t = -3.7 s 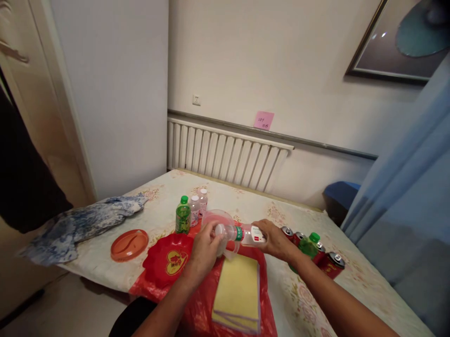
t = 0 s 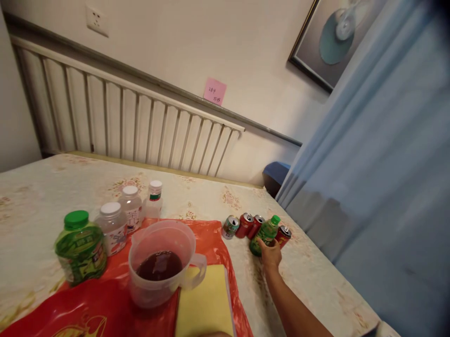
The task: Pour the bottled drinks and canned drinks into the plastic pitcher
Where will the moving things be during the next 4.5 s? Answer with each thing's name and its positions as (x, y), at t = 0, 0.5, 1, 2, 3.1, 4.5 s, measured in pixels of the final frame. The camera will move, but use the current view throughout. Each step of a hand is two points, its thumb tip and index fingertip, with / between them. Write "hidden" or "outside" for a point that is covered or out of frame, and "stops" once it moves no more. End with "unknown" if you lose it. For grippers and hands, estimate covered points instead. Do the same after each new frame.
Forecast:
slim green tea bottle with green cap: (264, 236) (256, 252) (249, 303) (214, 223) (210, 210) (245, 327)
right hand: (259, 236)/(266, 238) (252, 261)/(255, 246) (252, 317)/(241, 289) (231, 216)/(217, 206) (211, 209)/(197, 207) (262, 336)/(248, 305)

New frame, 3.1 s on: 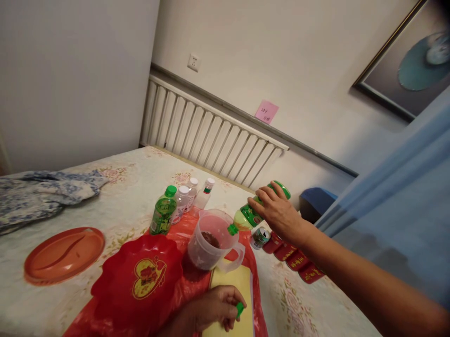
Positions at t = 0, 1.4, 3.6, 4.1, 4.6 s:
slim green tea bottle with green cap: (257, 209) (272, 321) (203, 210) stops
green and silver drink can: (260, 238) (260, 238) (260, 238) (258, 238) (271, 269)
left hand: (233, 319)/(244, 308) (263, 328)/(269, 314) unknown
right hand: (260, 207)/(249, 203) outside/(275, 303) unknown

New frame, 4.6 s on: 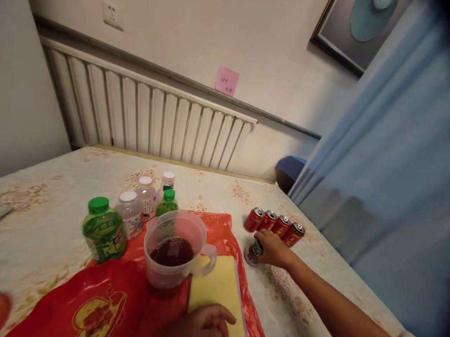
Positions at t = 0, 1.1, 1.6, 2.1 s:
green and silver drink can: (255, 251) (235, 217) (214, 217) (210, 219)
right hand: (261, 256)/(255, 241) (231, 229)/(230, 207) (218, 223)/(200, 205) (217, 218)/(197, 208)

